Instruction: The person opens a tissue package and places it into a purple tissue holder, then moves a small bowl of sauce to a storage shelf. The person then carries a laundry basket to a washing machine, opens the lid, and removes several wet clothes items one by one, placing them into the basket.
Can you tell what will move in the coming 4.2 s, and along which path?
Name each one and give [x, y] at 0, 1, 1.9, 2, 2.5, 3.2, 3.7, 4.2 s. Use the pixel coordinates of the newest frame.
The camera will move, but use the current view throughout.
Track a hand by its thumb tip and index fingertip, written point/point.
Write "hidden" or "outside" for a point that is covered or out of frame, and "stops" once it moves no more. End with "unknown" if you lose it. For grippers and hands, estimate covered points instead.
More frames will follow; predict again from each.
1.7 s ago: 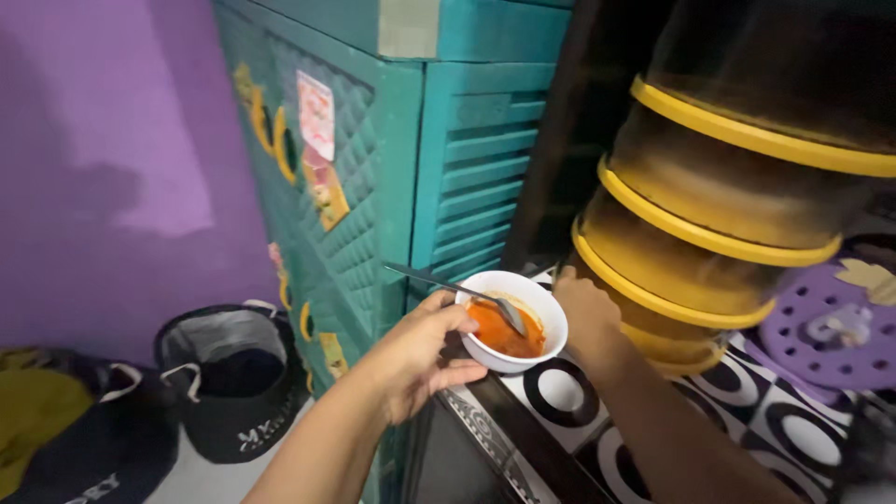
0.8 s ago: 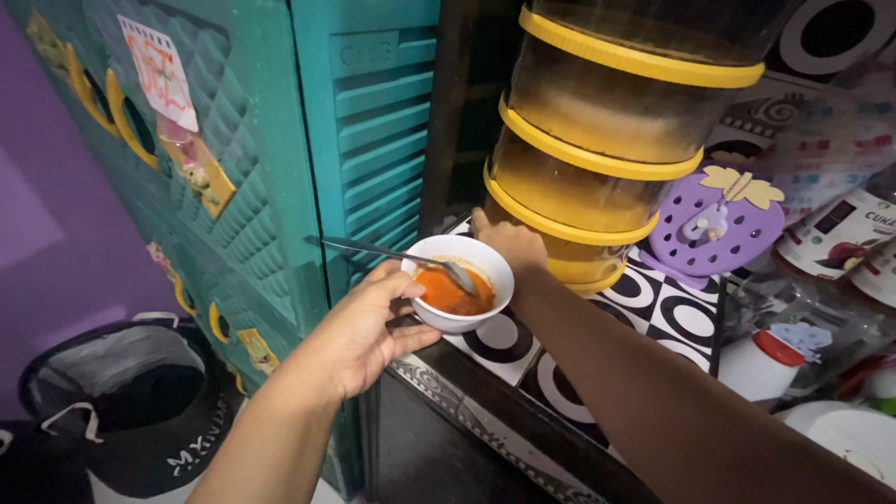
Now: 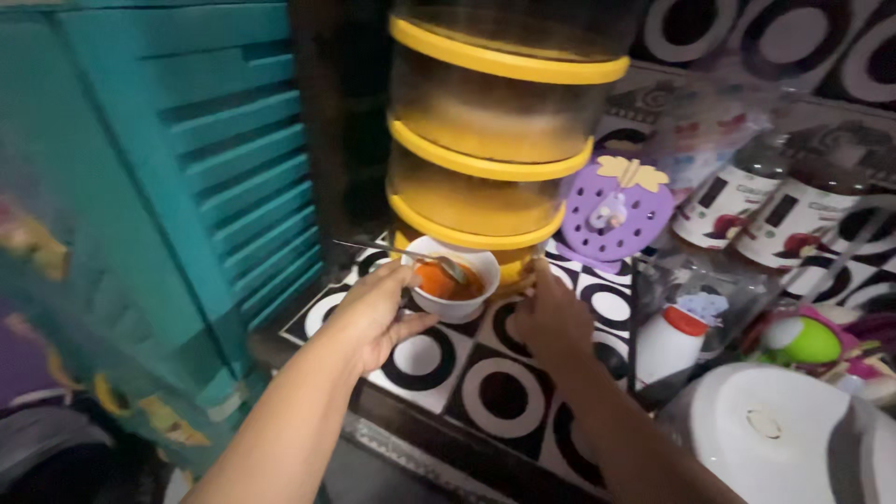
white bowl of sauce with spoon: [451, 279] [501, 234] [458, 218] [458, 218] [458, 218] hidden hidden hidden
clear sliding door of yellow food container: [539, 260] [545, 231] [468, 233] [430, 221] [369, 206] hidden hidden hidden
left hand: [412, 273]/[417, 264] [459, 219]/[458, 220] [366, 261]/[364, 251] [350, 255]/[350, 245] [266, 231]/[270, 221] outside outside unknown
right hand: [530, 295]/[530, 267] [535, 272]/[541, 248] [430, 257]/[428, 233] [396, 251]/[393, 218] [279, 233]/[308, 178] [9, 283]/outside outside unknown

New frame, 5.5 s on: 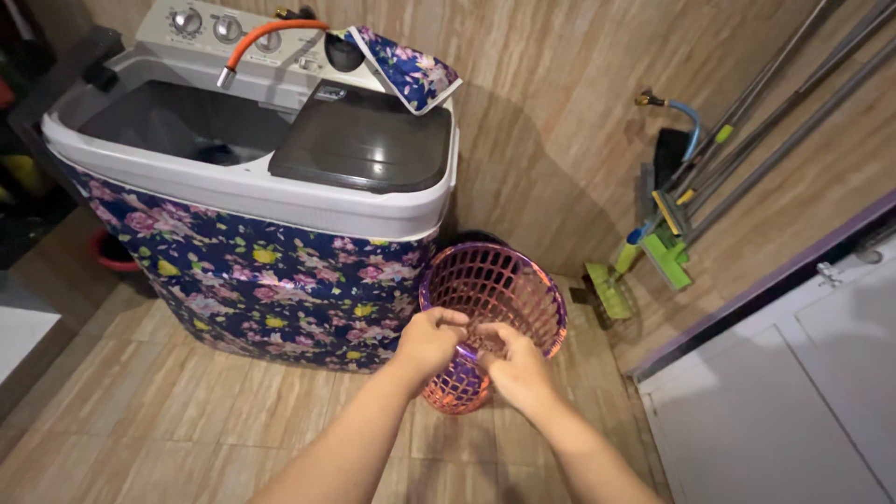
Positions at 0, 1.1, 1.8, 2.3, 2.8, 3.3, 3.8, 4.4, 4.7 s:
purple and orange laundry basket: [487, 311] [479, 299] [492, 300] [459, 358] [279, 396] [128, 379] [80, 357] [103, 356] [121, 354]
left hand: [462, 333]/[464, 323] [443, 329]/[419, 336] [453, 326]/[448, 332] [418, 422]/[417, 426] [254, 498]/[253, 497] [94, 474]/[91, 482] [37, 450]/[42, 452] [101, 444]/[107, 450] [125, 453]/[131, 452]
right hand: [479, 356]/[478, 330] [542, 340]/[543, 337] [542, 350]/[543, 350] [507, 365]/[502, 366] [373, 361]/[363, 371] [245, 319]/[245, 315] [200, 301]/[203, 299] [213, 312]/[214, 310] [231, 312]/[232, 312]

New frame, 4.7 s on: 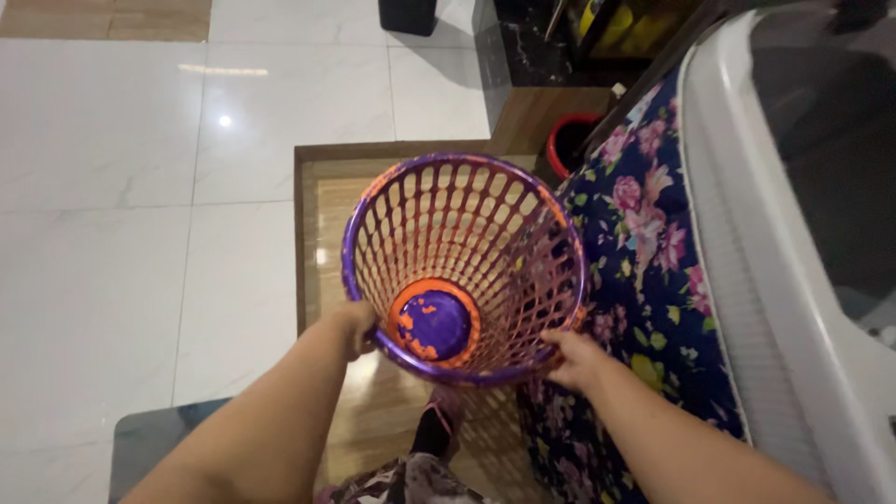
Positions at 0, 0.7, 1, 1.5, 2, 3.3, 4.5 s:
purple and orange laundry basket: [463, 270] [461, 290] stops
left hand: [375, 313]/[379, 313] [453, 258]/[441, 255] [562, 269]/[559, 270] [778, 376]/[745, 350] outside outside outside
right hand: [546, 335]/[547, 334] [565, 340]/[574, 324] [712, 388]/[730, 359] outside outside outside outside

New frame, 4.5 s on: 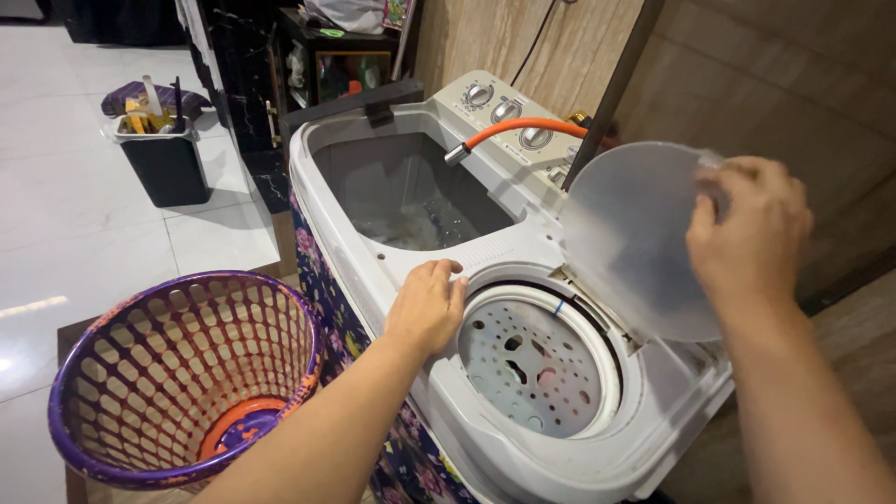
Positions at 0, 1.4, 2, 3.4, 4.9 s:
round translucent inner lid: [652, 241] [677, 235] stops
perforated plastic spinner cover: [529, 367] [527, 354] [526, 340] [708, 320] hidden
left hand: [462, 280]/[456, 269] [487, 366]/[500, 327] [496, 352]/[516, 319] [678, 299]/[661, 333] [511, 317]/[517, 311]
right hand: [694, 202]/[697, 190] [513, 416]/[536, 341] [520, 375]/[551, 325] [868, 335]/[807, 312] [843, 311]/[827, 294]

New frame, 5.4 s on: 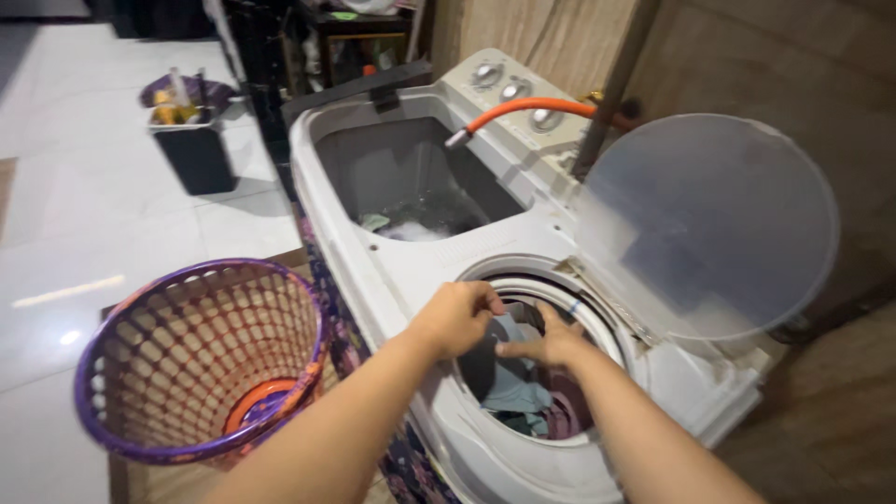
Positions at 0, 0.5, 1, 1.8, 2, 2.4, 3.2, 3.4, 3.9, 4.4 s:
bundle of gray-blue, beige and pink garments: [521, 375] [501, 354] [501, 309] [3, 138] [100, 214] [188, 289] [241, 351] stops
bundle of dark green and navy clothes: hidden hidden hidden [447, 318] [447, 318] [447, 318] [447, 318] [447, 318] [493, 333] [500, 347]
left hand: [486, 314]/[497, 310] [488, 313]/[496, 310] [515, 323]/[500, 257] [193, 233]/[78, 144] [179, 275]/[119, 210] [188, 317]/[192, 279] [411, 261]/[424, 247] [435, 274]/[453, 269] [441, 263]/[450, 263] [441, 263]/[448, 265]
right hand: [508, 353]/[536, 309] [503, 361]/[528, 323] [559, 341]/[560, 313] [218, 189]/[197, 154] [202, 237]/[202, 211] [242, 294]/[245, 275] [472, 271]/[470, 264] [506, 325]/[510, 315] [495, 401]/[495, 393] [488, 378]/[496, 330]

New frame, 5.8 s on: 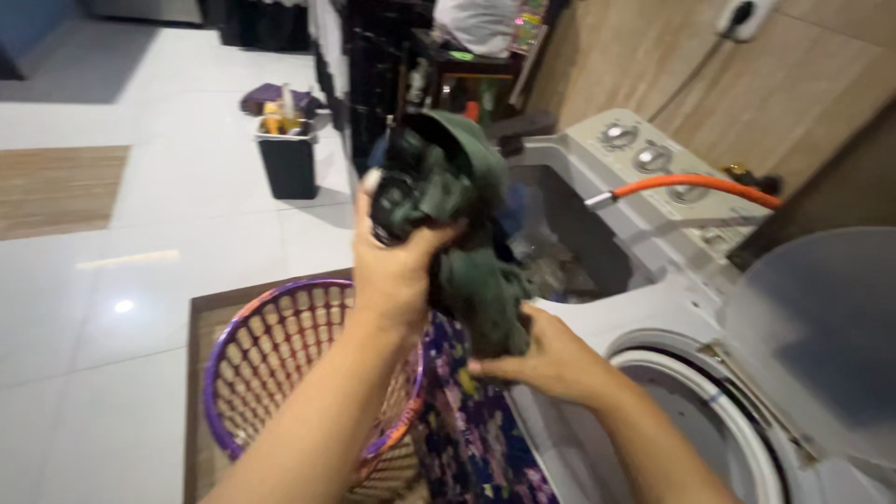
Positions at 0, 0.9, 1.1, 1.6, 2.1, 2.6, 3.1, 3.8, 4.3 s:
bundle of dark green and navy clothes: [455, 224] [348, 386] [335, 407] stops
bundle of blue, brown and beige clothes: hidden [638, 431] [638, 431] [602, 460] [614, 449] [614, 434] [601, 454] [594, 443] [625, 432]
left hand: [459, 227]/[412, 173] [439, 311]/[428, 288] [523, 315]/[528, 298] [564, 344]/[575, 333] [567, 336]/[574, 324] [578, 338]/[579, 328] [573, 338]/[574, 328] [572, 337]/[573, 326] [582, 336]/[577, 326]
right hand: [479, 369]/[480, 322] [456, 325]/[455, 315] [567, 333]/[563, 325] [594, 467]/[623, 439] [579, 476]/[588, 482] [593, 442]/[596, 450] [587, 417]/[615, 406] [602, 433]/[623, 411] [627, 391]/[630, 398]

